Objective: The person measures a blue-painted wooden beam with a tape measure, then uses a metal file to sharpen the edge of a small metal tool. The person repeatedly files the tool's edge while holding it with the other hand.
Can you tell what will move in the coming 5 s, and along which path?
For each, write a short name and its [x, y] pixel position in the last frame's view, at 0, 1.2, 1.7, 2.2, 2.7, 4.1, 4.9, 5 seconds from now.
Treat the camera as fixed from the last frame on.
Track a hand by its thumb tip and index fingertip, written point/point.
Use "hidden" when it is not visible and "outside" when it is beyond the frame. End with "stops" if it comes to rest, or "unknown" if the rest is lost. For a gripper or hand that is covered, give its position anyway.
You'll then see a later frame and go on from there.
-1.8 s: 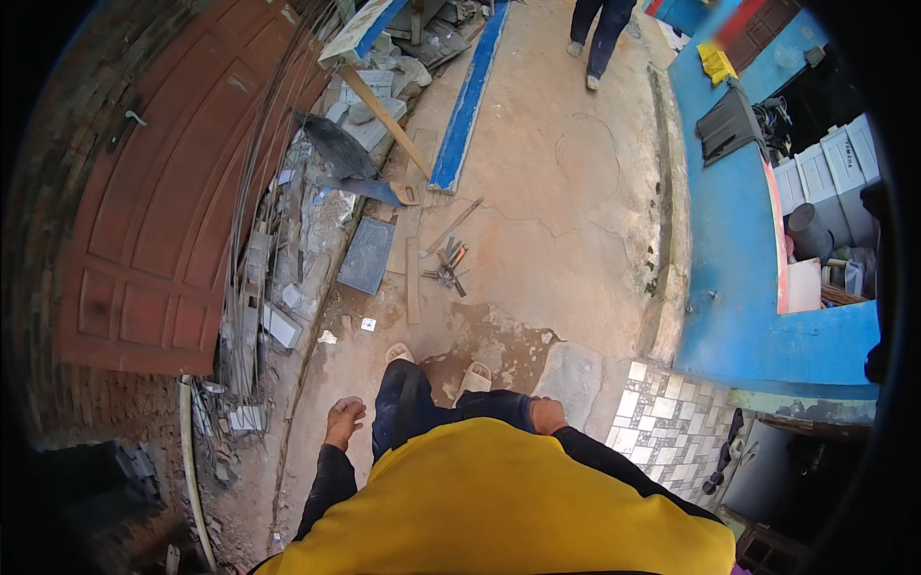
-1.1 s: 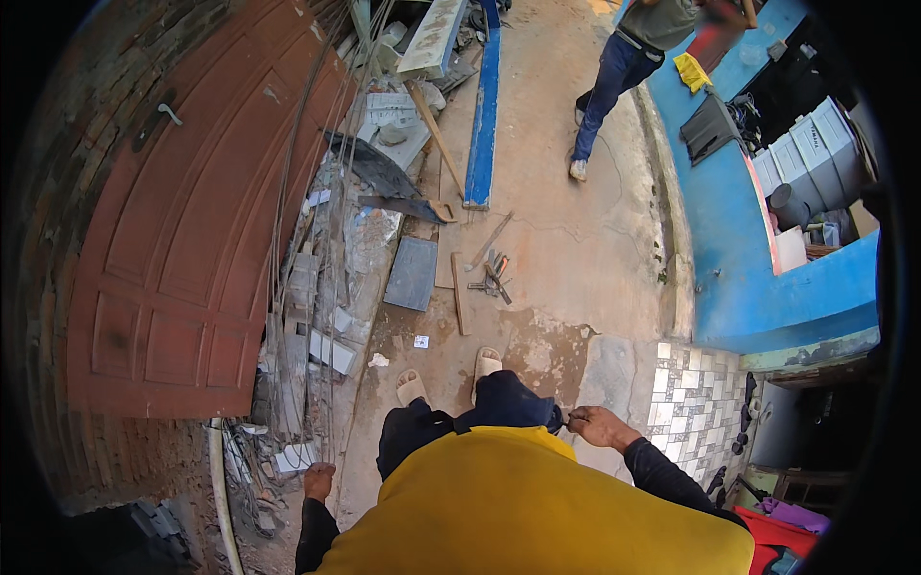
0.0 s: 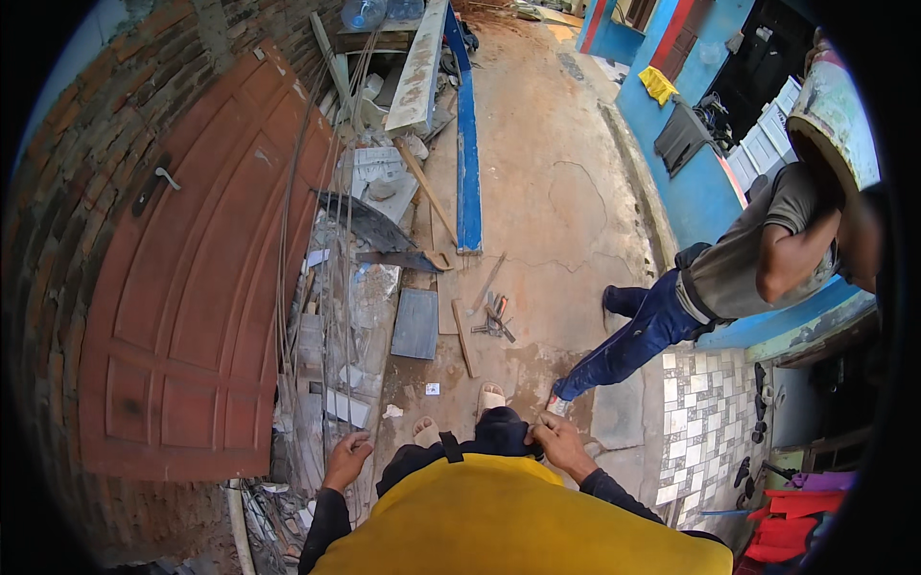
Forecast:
tape measure with yellow blade: hidden hidden hidden hidden [516, 438] [546, 446] [601, 397] [616, 377]
left hand: [371, 446]/[367, 436] [507, 428]/[510, 413] [514, 443]/[514, 431] [501, 451]/[494, 437] [513, 448]/[513, 427] [501, 442]/[496, 447] [550, 400]/[534, 416] [571, 396]/[553, 404]
right hand: [549, 433]/[545, 441] [553, 412]/[551, 423] [545, 419]/[543, 417] [526, 447]/[528, 453] [525, 445]/[526, 427] [534, 462]/[545, 449] [610, 398]/[601, 401] [626, 378]/[617, 376]

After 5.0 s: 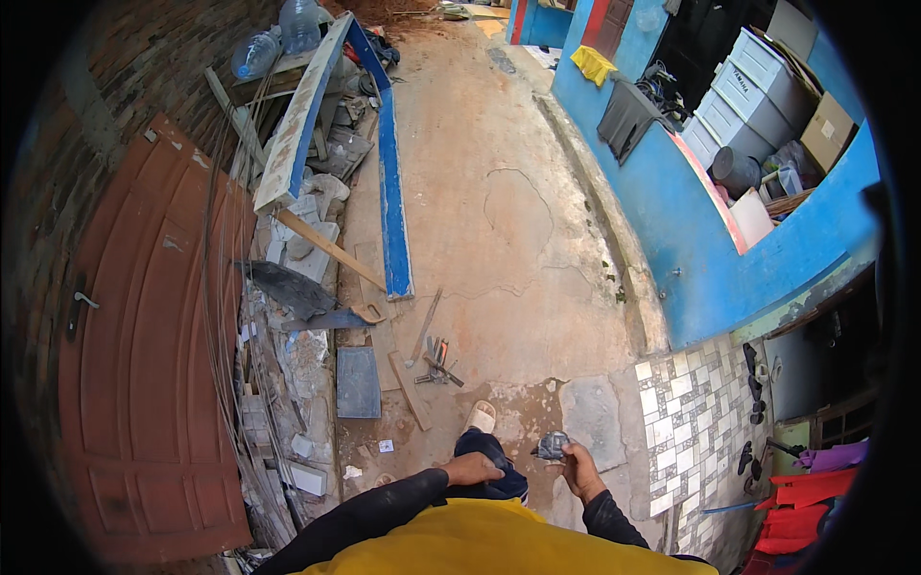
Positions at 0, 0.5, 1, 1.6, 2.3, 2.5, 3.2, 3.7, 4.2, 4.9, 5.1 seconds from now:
tape measure with yellow blade: [553, 447] [631, 387] [615, 309] [498, 157] [470, 124] [446, 149] [431, 187] [398, 218] [386, 237] [393, 239] [396, 239]
left hand: [501, 474]/[482, 482] [570, 440]/[568, 436] [574, 368]/[575, 367] [505, 146]/[492, 152] [482, 117]/[455, 122] [445, 160]/[446, 169] [430, 197]/[433, 200] [404, 243]/[408, 245] [389, 262]/[391, 265] [396, 253]/[399, 255] [398, 248]/[401, 251]
right hand: [565, 448]/[555, 445] [644, 388]/[628, 376] [628, 300]/[615, 299] [506, 153]/[500, 160] [472, 113]/[471, 119] [446, 87]/[444, 88] [410, 139]/[414, 144] [389, 144]/[392, 148] [384, 158]/[385, 162] stops

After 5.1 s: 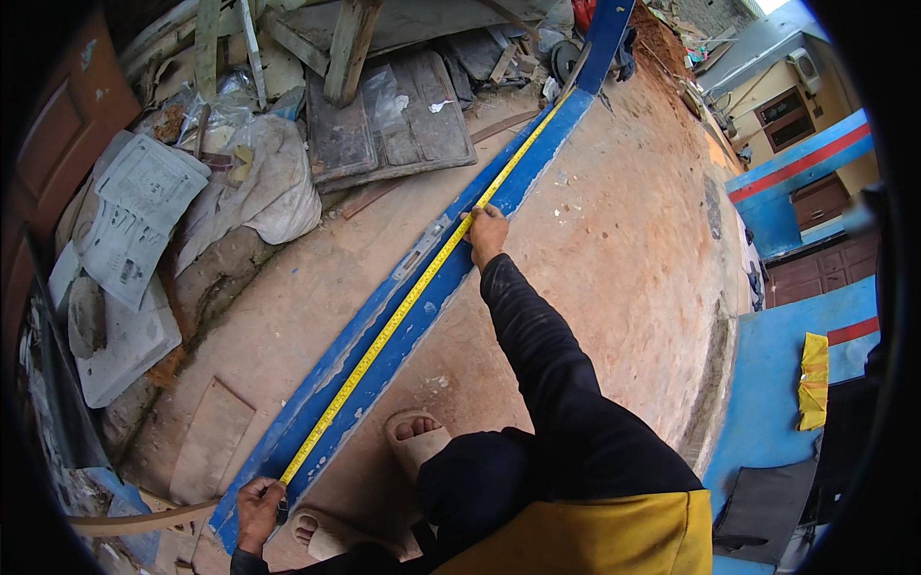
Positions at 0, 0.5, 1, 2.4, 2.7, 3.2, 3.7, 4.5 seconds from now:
tape measure with yellow blade: [273, 500] [285, 505] [269, 486] [276, 453] [276, 451] [204, 543] [211, 531] [215, 531]
left hand: [281, 486]/[284, 492] [289, 492]/[287, 495] [273, 481]/[274, 482] [279, 454]/[279, 455] [279, 453]/[279, 452] [209, 537]/[208, 536] [214, 526]/[215, 527] [219, 528]/[220, 528]
right hand: [476, 206]/[475, 203] [486, 208]/[483, 204] [475, 213]/[475, 209] [369, 330]/[367, 325] [369, 329]/[367, 325] [378, 317]/[377, 314] [383, 308]/[382, 305] [377, 303]/[377, 302]

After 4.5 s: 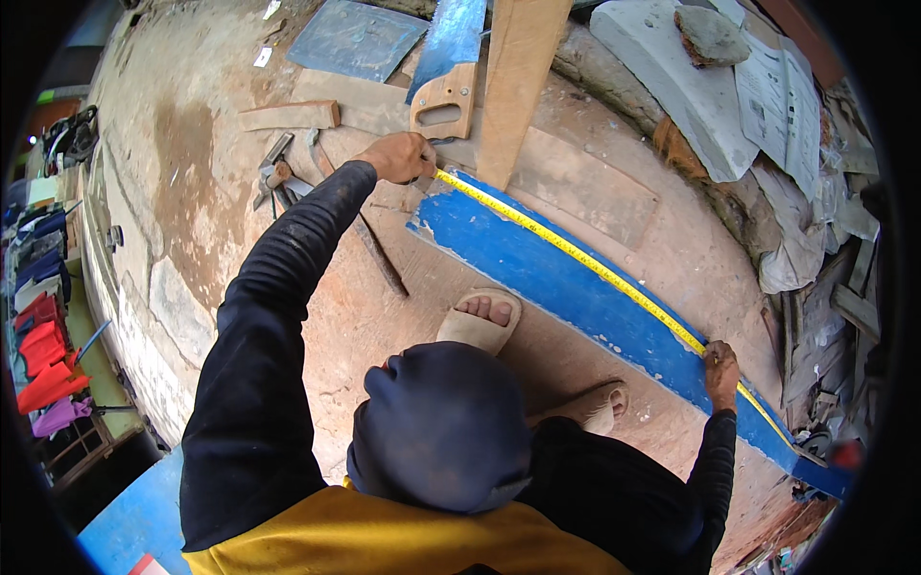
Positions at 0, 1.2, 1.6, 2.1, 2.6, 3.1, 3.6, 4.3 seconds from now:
tape measure with yellow blade: [422, 165] [416, 166] [424, 170] [426, 173] [410, 160] [340, 131] [360, 134] [373, 141]
left hand: [431, 173]/[426, 172] [415, 170]/[414, 167] [404, 157]/[395, 159] [404, 157]/[394, 159] [416, 167]/[410, 164] [353, 136]/[349, 133] [369, 141]/[366, 138] [385, 148]/[379, 143]
right hand: [709, 354]/[709, 352] [703, 354]/[702, 350] [694, 345]/[696, 338] [696, 345]/[697, 338] [707, 354]/[707, 351] stops

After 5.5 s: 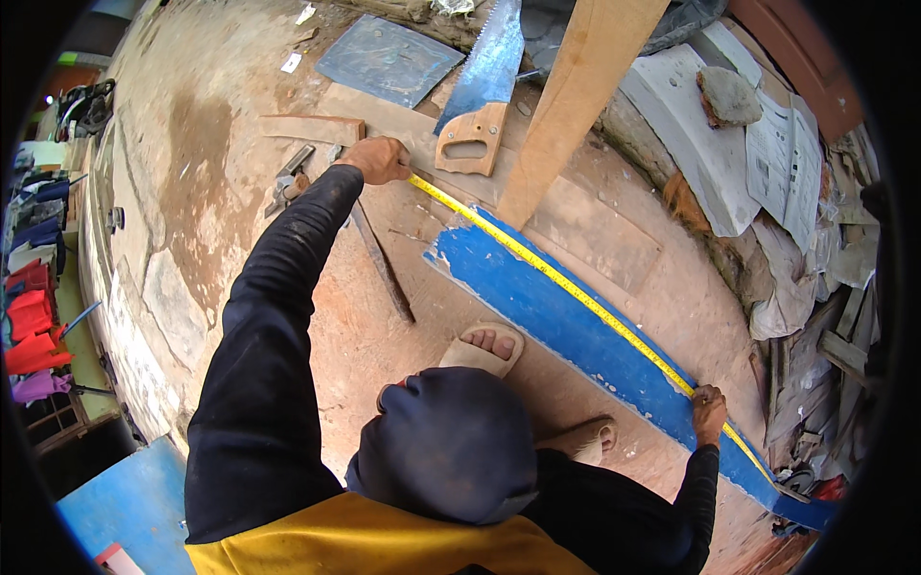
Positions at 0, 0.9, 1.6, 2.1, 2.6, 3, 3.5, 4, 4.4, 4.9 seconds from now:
tape measure with yellow blade: [399, 167] [403, 182] [403, 185] [404, 185] [406, 200] [403, 185] stops

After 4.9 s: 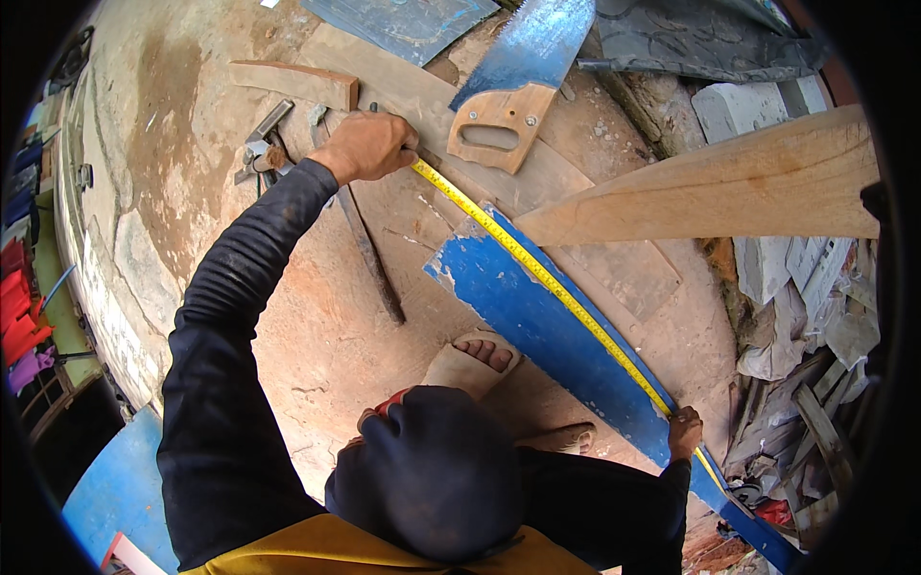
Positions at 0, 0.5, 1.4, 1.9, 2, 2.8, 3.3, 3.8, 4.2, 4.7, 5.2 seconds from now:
tape measure with yellow blade: [403, 152] [402, 153] [400, 150] [430, 180] [455, 217] [449, 338] [411, 412] [204, 504] [121, 470] [55, 304] [152, 122]
left hand: [410, 157]/[404, 147] [408, 160]/[403, 155] [405, 156]/[401, 152] [371, 146]/[362, 136] [385, 172]/[376, 160] [464, 359]/[454, 344] [424, 432]/[415, 409] [228, 519]/[213, 469] [115, 448]/[122, 441] [49, 285]/[80, 259] [174, 123]/[177, 127]
right hand: [678, 417]/[677, 414] [681, 416]/[678, 414] [680, 414]/[678, 413] [687, 428]/[693, 423] [682, 431]/[687, 426] [605, 461]/[599, 446] [608, 505]/[607, 498] outside/[505, 565] [397, 571]/[404, 555] [45, 320]/[61, 306] [328, 121]/[339, 125]

